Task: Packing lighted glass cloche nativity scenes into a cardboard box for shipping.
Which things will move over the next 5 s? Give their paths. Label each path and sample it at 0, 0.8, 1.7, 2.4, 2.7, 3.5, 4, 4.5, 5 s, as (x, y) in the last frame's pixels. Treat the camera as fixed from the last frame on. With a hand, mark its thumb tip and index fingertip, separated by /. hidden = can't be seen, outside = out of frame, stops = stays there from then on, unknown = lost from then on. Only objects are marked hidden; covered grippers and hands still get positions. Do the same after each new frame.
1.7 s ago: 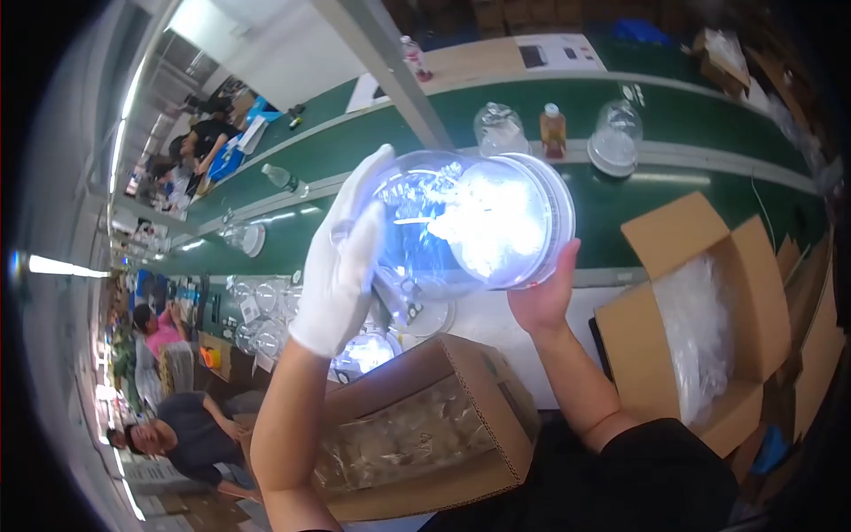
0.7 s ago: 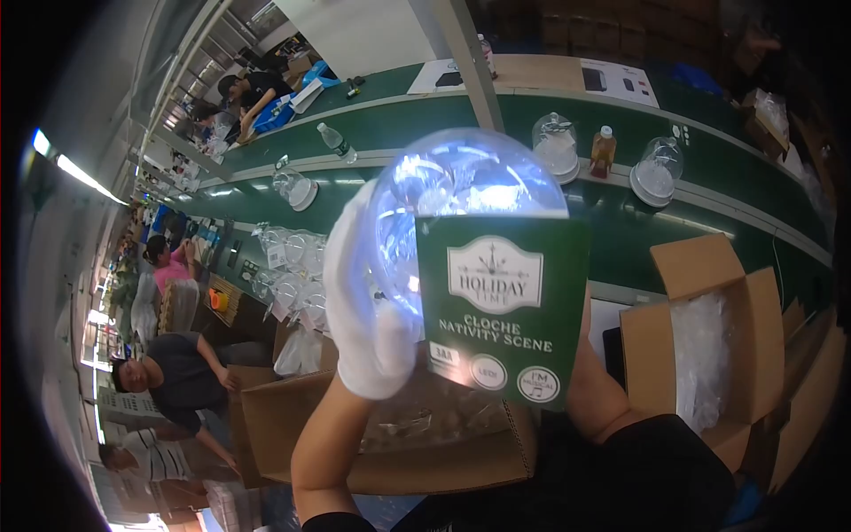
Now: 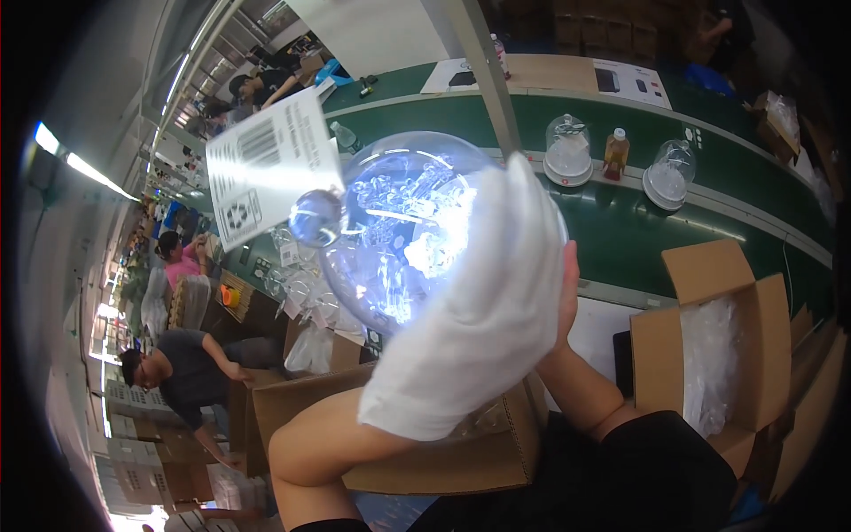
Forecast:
clear nativity cloche with green tag: (432, 233) (416, 259) (361, 301) (283, 430) (295, 433) (332, 441) (366, 422) (380, 409) (378, 409)
long open cardboard box: (406, 432) (406, 432) (406, 432) (406, 432) (406, 432) (406, 428) (428, 410) (445, 413) (445, 413)
clear plastic packing liner: (479, 423) (479, 423) (479, 423) (479, 423) (479, 423) (479, 423) (479, 423) (476, 400) (451, 410)
left hand: (514, 281)/(523, 224) (315, 241)/(317, 197) (244, 328)/(253, 260) (215, 410)/(227, 379) (226, 430)/(235, 408) (284, 421)/(281, 425) (332, 391)/(322, 400) (352, 392)/(341, 396) (365, 384)/(359, 385)
right hand: (565, 242)/(506, 217) (547, 239)/(503, 223) (503, 272)/(454, 266) (374, 472)/(301, 442) (379, 480)/(309, 438) (561, 446)/(557, 441) (620, 390)/(610, 391) (466, 404)/(468, 402) (468, 369)/(473, 366)

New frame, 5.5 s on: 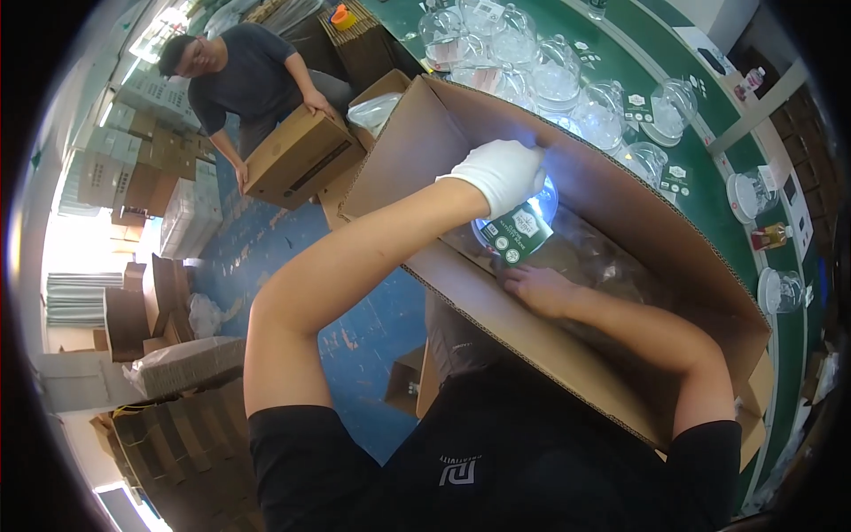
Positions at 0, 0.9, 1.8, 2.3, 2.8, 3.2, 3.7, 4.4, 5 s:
clear nativity cloche with green tag: (519, 207) (498, 208) (496, 210) (506, 221) (512, 233) (519, 237) (521, 233) (530, 243) (526, 239)
clear nativity cloche with green tag: (669, 113) (669, 113) (669, 113) (669, 113) (669, 113) (669, 113) (669, 113) (741, 268) (774, 273)
clear plastic packing liner: (585, 259) (576, 263) (566, 260) (565, 292) (564, 309) (562, 305) (591, 301) (643, 292) (643, 292)
left hand: (543, 169)/(523, 168) (504, 167)/(487, 167) (505, 174)/(489, 169) (510, 195)/(498, 190) (510, 223)/(499, 216) (521, 244)/(506, 231) (525, 246)/(522, 228) (509, 254)/(502, 231) (597, 235)/(586, 221)
right hand: (520, 294)/(514, 280) (526, 270)/(523, 265) (484, 277)/(458, 262) (539, 282)/(529, 281) (556, 300)/(554, 302) (572, 292)/(569, 293) unknown

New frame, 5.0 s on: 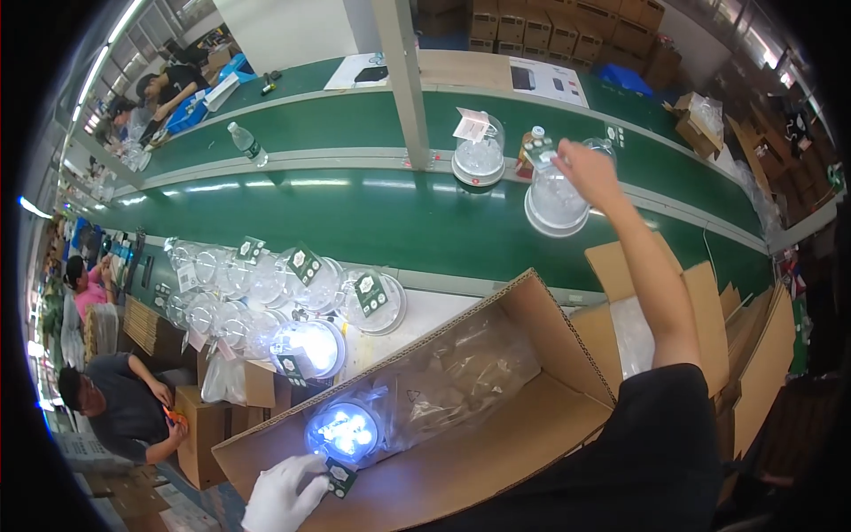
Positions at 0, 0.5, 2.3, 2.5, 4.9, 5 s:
clear nativity cloche with green tag: (558, 197) (302, 236) (314, 322) (254, 322) (336, 283) (340, 281)
left hand: (319, 478)/(317, 460) (278, 282)/(163, 183) (188, 298)/(193, 274) (102, 364)/(113, 333) (231, 295)/(124, 206) (236, 290)/(123, 206)
right hand: (555, 161)/(566, 154) (143, 115)/(229, 52) (416, 335)/(377, 280) (375, 292)/(340, 245) (412, 204)/(369, 232) (412, 203)/(368, 230)

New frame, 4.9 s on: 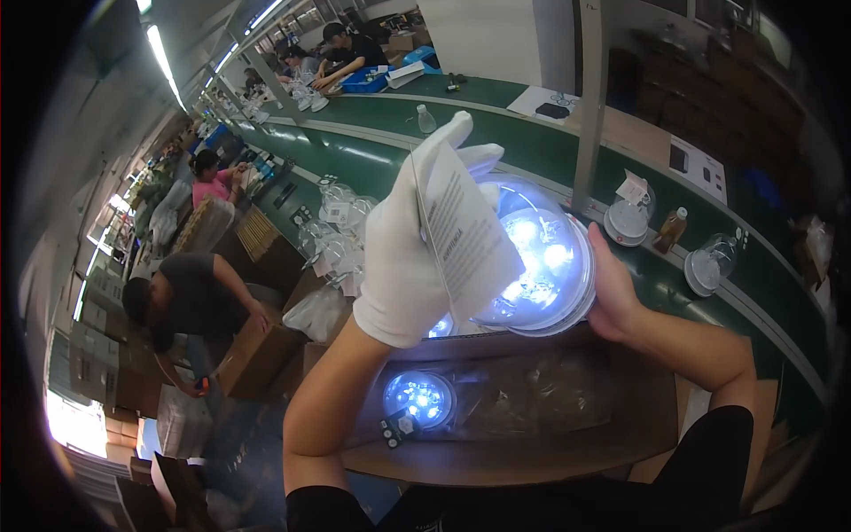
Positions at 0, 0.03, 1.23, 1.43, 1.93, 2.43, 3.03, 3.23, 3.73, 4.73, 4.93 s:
clear nativity cloche with green tag: (519, 255) (523, 255) (496, 242) (506, 256) (512, 253) (443, 320) (472, 419) (484, 418) (517, 408) (500, 409) (500, 404)
clear plastic packing liner: (532, 395) (532, 395) (532, 395) (532, 395) (532, 395) (532, 395) (532, 395) (532, 395) (541, 400) (552, 407) (557, 406)
left hand: (496, 209)/(447, 110) (496, 209)/(455, 110) (570, 349)/(586, 298) (400, 259)/(381, 110) (499, 212)/(467, 161) (300, 289)/(347, 193) (412, 414)/(434, 355) (439, 381)/(450, 356) (468, 387)/(473, 376) (497, 419)/(503, 413) (498, 413)/(507, 407)
right hand: (593, 223)/(551, 232) (594, 222)/(552, 230) (589, 218)/(547, 228) (588, 220)/(550, 230) (599, 220)/(558, 228) (549, 415)/(559, 281) (584, 472)/(554, 417) (582, 465)/(559, 414) (588, 465)/(582, 415) (557, 392)/(557, 384) (573, 384)/(573, 375)

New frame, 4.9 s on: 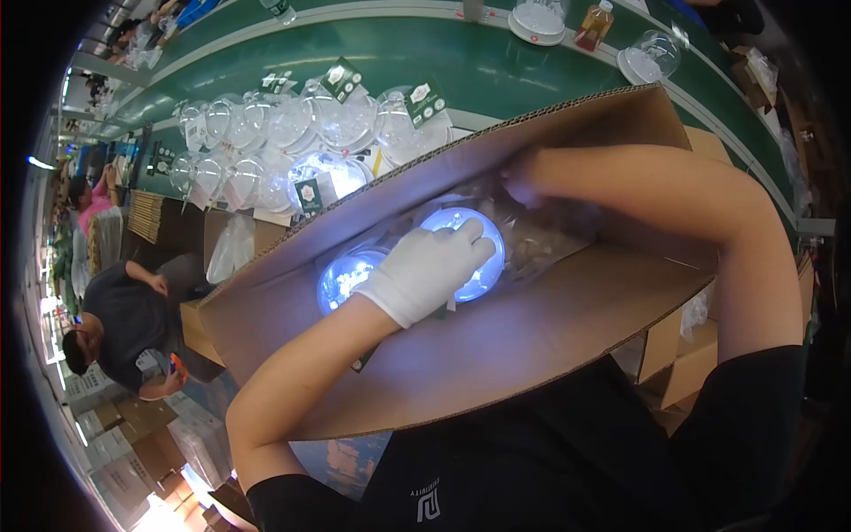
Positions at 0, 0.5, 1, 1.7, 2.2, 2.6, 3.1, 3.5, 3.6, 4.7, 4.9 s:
clear nativity cloche with green tag: (406, 120) (406, 120) (406, 120) (406, 120) (406, 120) (410, 132) (404, 44) hidden hidden (550, 245) (553, 239)
clear plastic packing liner: (529, 233) (506, 224) (500, 224) (511, 218) (521, 160) (552, 140) (572, 185) (586, 239) (577, 236) hidden hidden
left hand: (462, 266)/(470, 254) (460, 250)/(470, 240) (456, 283)/(465, 269) (457, 269)/(458, 248) (435, 105)/(422, 107) (394, 120)/(386, 109) (363, 5)/(338, 13) unknown
right hand: (532, 203)/(527, 193) (561, 279)/(537, 279) (568, 259)/(544, 259) (553, 217)/(554, 206) (538, 248)/(544, 231) (522, 254)/(518, 245) (524, 265)/(524, 255) (513, 240)/(510, 229) (540, 215)/(537, 203) (598, 294)/(593, 279) (594, 296)/(589, 282)

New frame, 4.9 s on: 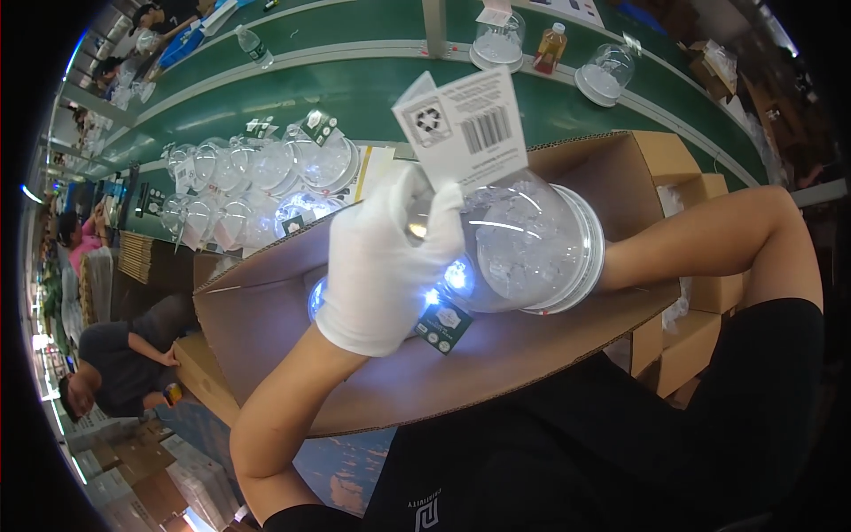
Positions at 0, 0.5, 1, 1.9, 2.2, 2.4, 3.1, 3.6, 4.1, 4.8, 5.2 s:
long open cardboard box: (445, 290) (445, 290) (445, 290) (445, 290) (445, 290) (445, 290) (445, 290) (445, 290) (445, 290) (484, 266) (484, 269)
clear plastic packing liner: hidden hidden (561, 269) (564, 281) (568, 284) (570, 282) (486, 288) (499, 291) (473, 252) (546, 274) (546, 274)
left hand: (454, 190)/(437, 196) (513, 240)/(495, 226) (527, 251)/(514, 239) (566, 249)/(544, 239) (561, 250)/(541, 237) (567, 248)/(550, 237) (565, 274)/(566, 263) (563, 280)/(570, 265) (546, 252)/(538, 248) (549, 231)/(533, 220) (548, 235)/(534, 231)
right hand: (573, 304)/(567, 291) (609, 298)/(604, 291) (614, 311)/(598, 301) (604, 303)/(594, 296) (608, 306)/(602, 301) (609, 308)/(604, 302) (539, 226)/(534, 219) (562, 228)/(563, 225) (566, 222)/(561, 216) (580, 189)/(577, 183) (584, 199)/(569, 183)

